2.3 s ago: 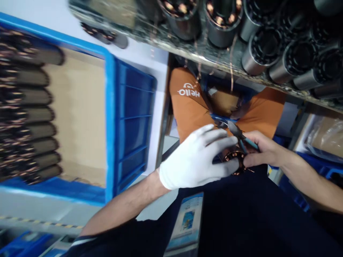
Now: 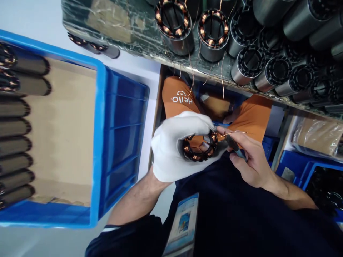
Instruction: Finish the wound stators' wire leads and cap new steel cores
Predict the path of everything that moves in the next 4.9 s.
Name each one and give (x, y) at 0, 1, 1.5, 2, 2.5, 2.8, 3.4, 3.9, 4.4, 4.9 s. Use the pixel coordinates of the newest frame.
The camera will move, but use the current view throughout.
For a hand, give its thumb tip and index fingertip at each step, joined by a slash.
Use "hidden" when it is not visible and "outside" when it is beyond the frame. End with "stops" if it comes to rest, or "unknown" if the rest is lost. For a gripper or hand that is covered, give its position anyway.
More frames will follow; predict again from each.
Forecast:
teal-handled wire cutters: (236, 146) (253, 128) (252, 154) (253, 155) (250, 152) (246, 138) (226, 137) (228, 135) (222, 139) (233, 142)
copper-wound steel stator: (199, 145) (224, 146) (221, 144) (223, 142) (232, 145) (227, 143) (213, 155) (40, 112) (36, 108) (32, 105)
copper-wound steel stator: (175, 27) (175, 27) (175, 27) (175, 27) (175, 27) (175, 27) (175, 27) (175, 27) (175, 27) (156, 69)
left hand: (222, 151)/(205, 131) (221, 168)/(226, 148) (233, 161)/(233, 149) (231, 152)/(230, 142) (236, 155)/(233, 149) (240, 150)/(237, 149) (212, 165)/(207, 160) (49, 110)/(35, 115) (75, 75)/(19, 42) (175, 79)/(166, 77)
right hand: (230, 155)/(214, 135) (225, 162)/(228, 137) (257, 156)/(233, 138) (250, 156)/(231, 135) (249, 150)/(230, 132) (237, 149)/(228, 127) (233, 148)/(223, 155) (225, 144)/(219, 144) (217, 147)/(211, 140) (231, 150)/(221, 138)

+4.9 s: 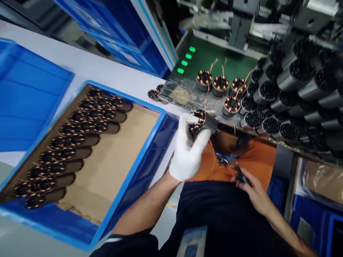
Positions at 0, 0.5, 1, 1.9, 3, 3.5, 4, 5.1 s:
teal-handled wire cutters: (241, 174) (243, 172) (238, 163) (253, 178) (256, 185) (257, 185) (251, 177) (229, 166)
copper-wound steel stator: (203, 123) (216, 169) (220, 161) (232, 175) (235, 174) (241, 179) (237, 180) (99, 141)
left hand: (210, 127)/(205, 125) (230, 173)/(227, 160) (228, 165)/(224, 154) (247, 199)/(246, 180) (241, 186)/(238, 177) (244, 187)/(243, 180) (246, 181)/(247, 185) (105, 143)/(96, 141)
right hand: (238, 182)/(230, 168) (240, 180)/(231, 159) (232, 167)/(226, 160) (245, 190)/(236, 169) (259, 187)/(240, 169) (257, 183)/(240, 165) (241, 193)/(237, 169) (226, 168)/(221, 171)

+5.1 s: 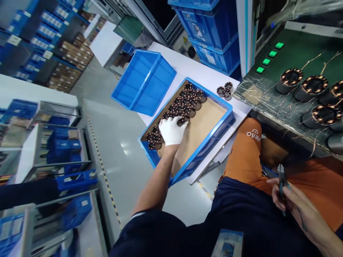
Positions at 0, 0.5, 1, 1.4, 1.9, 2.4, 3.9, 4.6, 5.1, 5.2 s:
teal-handled wire cutters: (282, 182) (273, 186) (297, 197) (314, 197) (307, 195) (299, 175) (332, 222) (332, 226) (325, 207) (329, 198)
copper-wound steel stator: (289, 81) (282, 83) (271, 138) (275, 176) (275, 179) (285, 187) (303, 199) (304, 205) (300, 201) (306, 207)
left hand: (184, 123)/(179, 120) (286, 93)/(287, 76) (298, 155)/(289, 126) (298, 193)/(302, 172) (293, 190)/(301, 171) (284, 203)/(298, 184) (306, 207)/(305, 194) (300, 207)/(299, 199) (309, 196)/(310, 202) (309, 222)/(309, 197)
right hand: (281, 184)/(269, 183) (269, 193)/(258, 187) (289, 201)/(281, 181) (302, 203)/(299, 176) (295, 194)/(287, 175) (289, 191)/(280, 179) (333, 224)/(312, 191) (330, 222)/(308, 190) (302, 220)/(301, 193) (308, 220)/(298, 198)

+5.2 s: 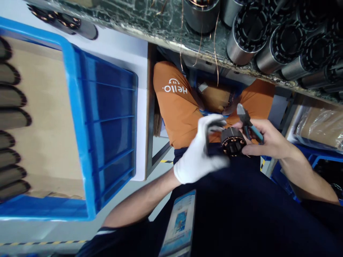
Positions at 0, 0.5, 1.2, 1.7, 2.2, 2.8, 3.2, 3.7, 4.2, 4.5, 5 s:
teal-handled wire cutters: (247, 123) (224, 125) (218, 137) (225, 133) (234, 130) (235, 139) (225, 116) (253, 108) (252, 147) (254, 148) (252, 146)
copper-wound steel stator: (233, 141) (66, 147) (9, 139) stops
copper-wound steel stator: (201, 13) (201, 13) (201, 13) (208, 1) (182, 109) (195, 117) (198, 119) (225, 127) (218, 137) (219, 139) (220, 135)
left hand: (233, 158)/(233, 132) (81, 153)/(65, 156) outside (223, 36)/(204, 11) (226, 127)/(188, 98) unknown
right hand: (234, 154)/(227, 137) (221, 141)/(219, 139) (212, 149)/(205, 134) (229, 144)/(215, 129) (235, 143)/(222, 122) (232, 151)/(214, 125) (216, 125)/(212, 123) (223, 146)/(227, 118) (257, 149)/(229, 132) (258, 149)/(233, 132) (256, 147)/(232, 130)

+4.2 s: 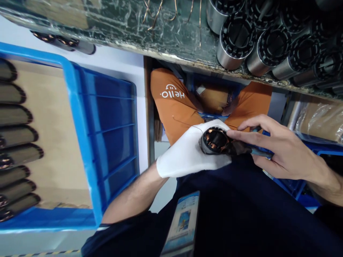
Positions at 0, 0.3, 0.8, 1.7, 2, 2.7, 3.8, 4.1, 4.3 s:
teal-handled wire cutters: (249, 148) (251, 149) (249, 147) (245, 147) (246, 147) (245, 131) (215, 128) (208, 132) (207, 134)
copper-wound steel stator: (215, 141) (217, 142) (218, 138) (225, 142) (224, 141) (224, 140) (15, 185) (20, 173) (20, 173)
left hand: (229, 160)/(230, 143) (231, 158)/(231, 143) (229, 149)/(223, 138) (231, 150)/(225, 142) (231, 149)/(225, 142) (238, 136)/(235, 144) (32, 174)/(20, 181) (19, 172)/outside (11, 128)/outside
right hand: (255, 149)/(225, 135) (256, 149)/(229, 135) (254, 147)/(230, 132) (251, 148)/(227, 131) (252, 144)/(228, 131) (231, 153)/(225, 124) (210, 136)/(209, 137) (202, 141)/(204, 141) (204, 145)/(201, 139)

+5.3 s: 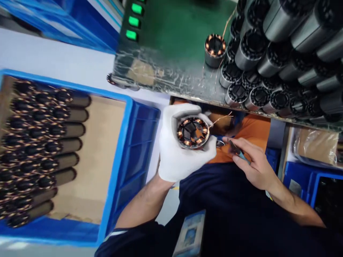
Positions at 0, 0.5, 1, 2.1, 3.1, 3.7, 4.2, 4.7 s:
teal-handled wire cutters: (237, 151) (229, 154) (232, 158) (244, 148) (249, 165) (250, 162) (249, 156) (247, 148)
copper-wound steel stator: (193, 132) (199, 156) (203, 161) (222, 156) (222, 156) (230, 157) stops
left hand: (220, 136)/(203, 116) (219, 163)/(207, 136) (219, 160)/(210, 141) (233, 179)/(235, 162) (233, 168)/(232, 157) (236, 165)/(230, 158) (237, 161)/(234, 154) (243, 167)/(238, 162)
right hand: (232, 156)/(222, 140) (224, 165)/(212, 148) (226, 166)/(216, 152) (224, 175)/(222, 152) (253, 163)/(231, 151) (252, 162)/(228, 148) (252, 158)/(230, 141) (241, 161)/(228, 146)

